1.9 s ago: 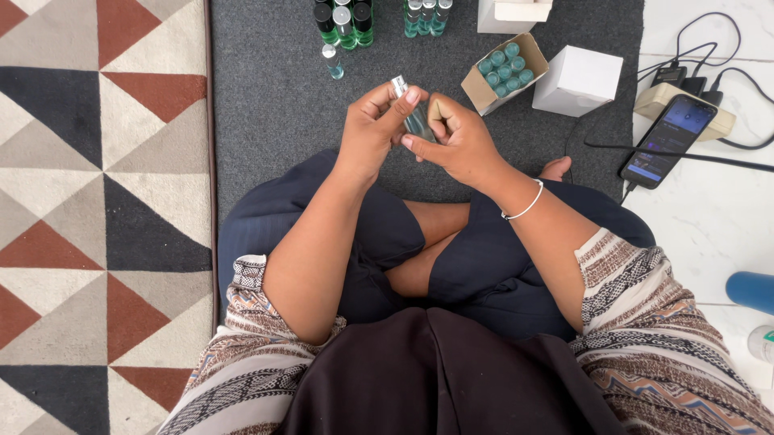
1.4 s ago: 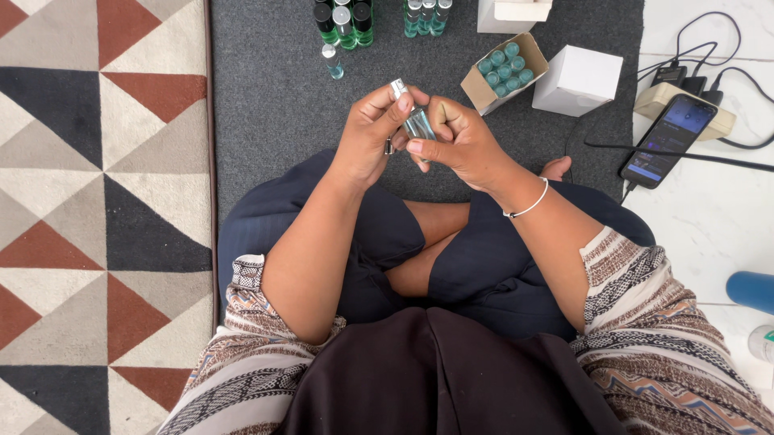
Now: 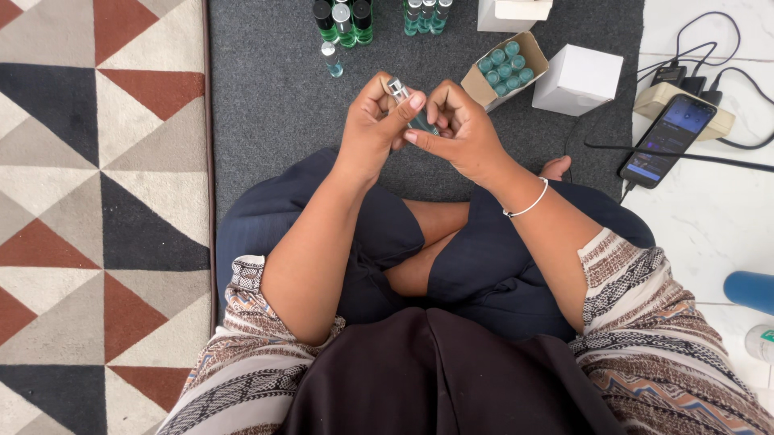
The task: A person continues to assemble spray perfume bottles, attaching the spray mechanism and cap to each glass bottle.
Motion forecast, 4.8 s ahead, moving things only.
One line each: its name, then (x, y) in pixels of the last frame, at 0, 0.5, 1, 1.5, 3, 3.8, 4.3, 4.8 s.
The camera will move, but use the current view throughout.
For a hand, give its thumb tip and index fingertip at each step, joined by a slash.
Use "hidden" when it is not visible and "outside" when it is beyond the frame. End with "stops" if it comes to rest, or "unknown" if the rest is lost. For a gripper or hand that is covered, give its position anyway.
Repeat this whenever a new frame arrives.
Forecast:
left hand: (419, 97)/(405, 108) (414, 99)/(427, 105) (415, 104)/(432, 103) (416, 104)/(431, 105) (416, 92)/(419, 107) (416, 95)/(419, 109) (399, 81)/(385, 102) (400, 82)/(408, 86)
right hand: (408, 132)/(435, 122) (414, 136)/(447, 126) (421, 138)/(450, 125) (421, 139)/(448, 127) (418, 131)/(434, 133) (410, 127)/(443, 129) (407, 125)/(426, 107) (413, 125)/(434, 108)

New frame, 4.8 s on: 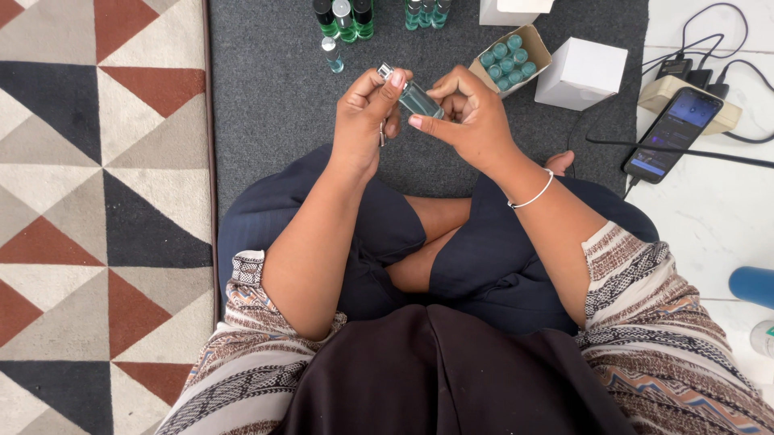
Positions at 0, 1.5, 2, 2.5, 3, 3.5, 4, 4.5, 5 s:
glass spray bottle with blue perfume: (416, 98) (428, 110) (426, 104) (421, 111) (416, 105) (416, 100) (393, 138) (382, 144) (387, 146)
silver bottle cap: (382, 134) (390, 138) (388, 141) (389, 142) (386, 136) (386, 138) (338, 109) (352, 114) (361, 121)
left hand: (400, 76)/(409, 80) (417, 89)/(432, 91) (410, 86)/(424, 83) (411, 81)/(418, 95) (404, 74)/(414, 88) (403, 81)/(414, 76) (305, 52)/(332, 69) (319, 67)/(346, 86) (318, 86)/(344, 95)
right hand: (414, 120)/(435, 102) (423, 141)/(454, 129) (435, 100)/(426, 144) (435, 145)/(398, 132) (422, 140)/(406, 129) (436, 95)/(419, 127) (411, 132)/(402, 162) (399, 142)/(389, 168) (397, 140)/(386, 168)

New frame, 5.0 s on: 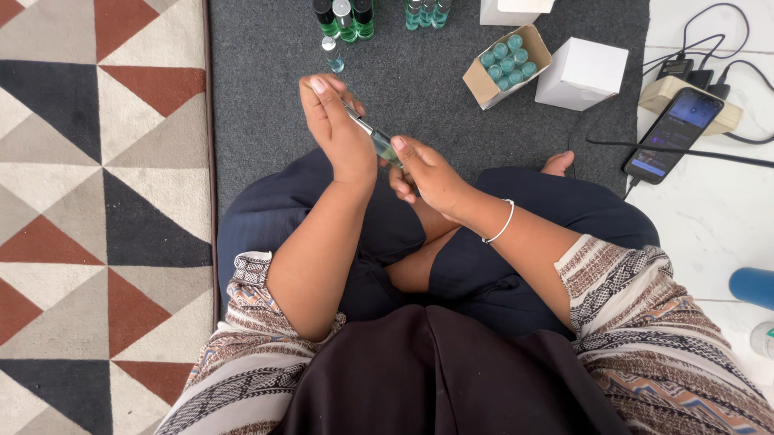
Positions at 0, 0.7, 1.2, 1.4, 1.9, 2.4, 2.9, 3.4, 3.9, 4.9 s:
glass spray bottle with blue perfume: (383, 145) (419, 125) (443, 84) (509, 24) (563, 20) (531, 35) stops
silver bottle cap: (358, 121) (405, 115) (413, 80) (477, 19) (539, 38) hidden hidden hidden hidden hidden
glass spray bottle with pale blue perfume: (335, 60) (335, 60) (335, 60) (335, 60) (335, 60) (335, 60) (335, 60) (335, 60) (325, 65) (429, 159)
silver bottle cap: (329, 45) (329, 45) (329, 45) (329, 45) (329, 45) (329, 45) (329, 45) (329, 45) (357, 64) (428, 112)
left hand: (315, 85)/(342, 94) (400, 96)/(415, 110) (409, 90)/(410, 70) (401, 85)/(396, 77) (421, 98)/(419, 91) (428, 103)/(428, 98) (428, 105)/(426, 99) (396, 88)/(410, 85) (356, 87)/(366, 76) (449, 108)/(447, 95)
right hand: (395, 140)/(384, 167) (432, 116)/(420, 142) (450, 81)/(447, 83) (518, 20)/(520, 19) (552, 19)/(563, 27) (528, 46)/(533, 30) (531, 43)/(521, 23) (473, 30)/(450, 38) (334, 71)/(302, 48) (430, 130)/(428, 124)

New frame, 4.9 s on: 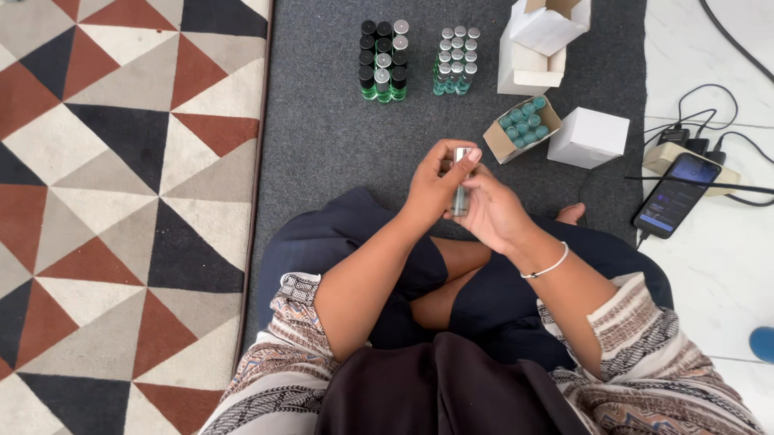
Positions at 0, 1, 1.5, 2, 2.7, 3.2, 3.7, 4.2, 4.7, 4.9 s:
glass spray bottle with pale blue perfume: (461, 197) (439, 187) (435, 187) (439, 186) (438, 184) (436, 185) (437, 183) (436, 186) (442, 178) (461, 161)
silver bottle cap: (461, 158) (440, 145) (443, 152) (443, 146) (445, 147) (450, 146) (444, 144) (443, 143) (402, 136) (424, 161)
left hand: (479, 156)/(476, 146) (450, 133)/(457, 134) (440, 131)/(459, 153) (462, 144)/(449, 140) (435, 130)/(466, 145) (454, 141)/(444, 130) (433, 133)/(458, 124) (450, 136)/(452, 125) (388, 126)/(395, 117) (429, 136)/(439, 133)
right hand: (461, 173)/(459, 169) (438, 172)/(430, 181) (436, 173)/(427, 181) (438, 169)/(429, 178) (434, 169)/(429, 181) (433, 172)/(430, 176) (431, 171)/(424, 167) (432, 175)/(425, 170) (436, 175)/(426, 171) (455, 161)/(447, 158)

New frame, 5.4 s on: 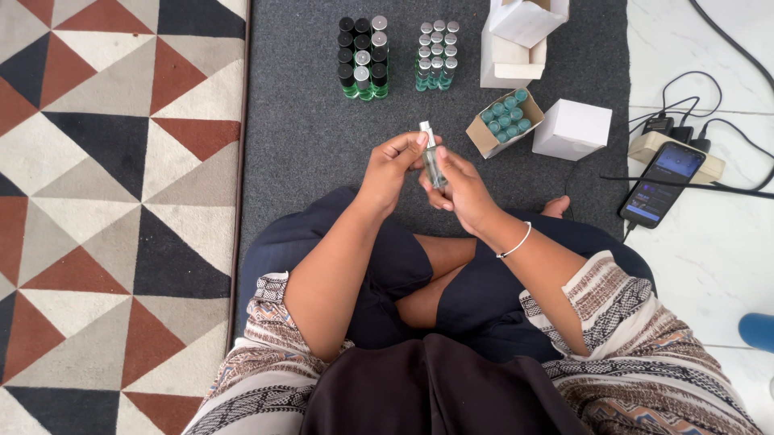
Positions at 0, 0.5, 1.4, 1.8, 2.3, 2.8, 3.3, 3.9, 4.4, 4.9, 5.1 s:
glass spray bottle with pale blue perfume: (434, 162) (426, 164) (435, 152) (422, 157) (420, 157) (422, 156) (415, 156) (420, 160) (417, 154) (419, 167) (416, 169)
left hand: (426, 132)/(437, 140) (444, 140)/(428, 150) (426, 131)/(439, 132) (418, 132)/(412, 143) (414, 127)/(421, 131) (423, 131)/(417, 126) (411, 125)/(417, 125) (423, 127)/(425, 135) (423, 124)/(426, 128) (428, 137)/(422, 147) (427, 136)/(421, 148)
right hand: (441, 147)/(417, 163) (448, 143)/(413, 168) (444, 133)/(432, 164) (423, 154)/(421, 154) (433, 146)/(405, 163) (434, 145)/(423, 162) (423, 158)/(402, 170) (432, 144)/(413, 163) (420, 160)/(411, 156) (431, 150)/(413, 164) (414, 162)/(411, 170)

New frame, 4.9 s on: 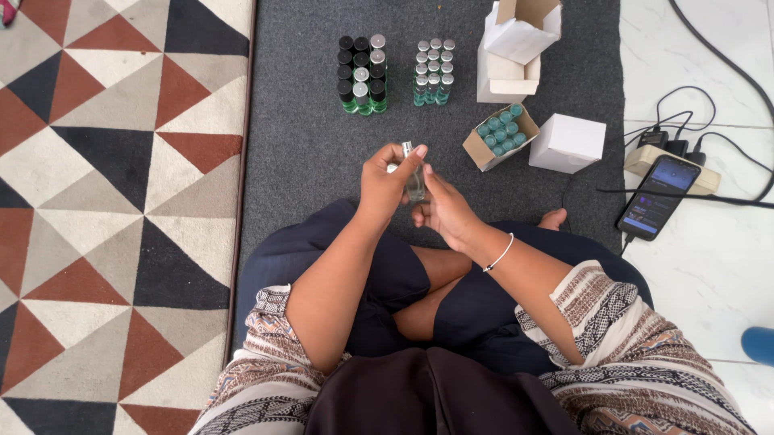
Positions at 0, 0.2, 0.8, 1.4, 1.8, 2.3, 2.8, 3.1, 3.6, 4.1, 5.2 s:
glass spray bottle with pale blue perfume: (414, 180) (411, 182) (430, 167) (423, 172) (433, 171) (416, 165) (426, 166) (428, 165) (411, 162) (426, 172) (424, 174)
left hand: (422, 152)/(416, 161) (422, 150)/(416, 162) (418, 145)/(433, 153) (417, 147)/(418, 151) (426, 150)/(431, 154) (411, 141)/(409, 154) (410, 139)/(419, 150) (411, 140)/(425, 150) (405, 134)/(410, 144) (419, 142)/(425, 150) (415, 142)/(427, 149)
right hand: (425, 163)/(408, 177) (409, 176)/(406, 183) (441, 151)/(417, 180) (426, 165)/(422, 171) (442, 151)/(420, 177) (422, 165)/(416, 162) (438, 151)/(412, 174) (441, 150)/(412, 175) (421, 166)/(405, 168) (434, 158)/(411, 181) (434, 159)/(414, 186)

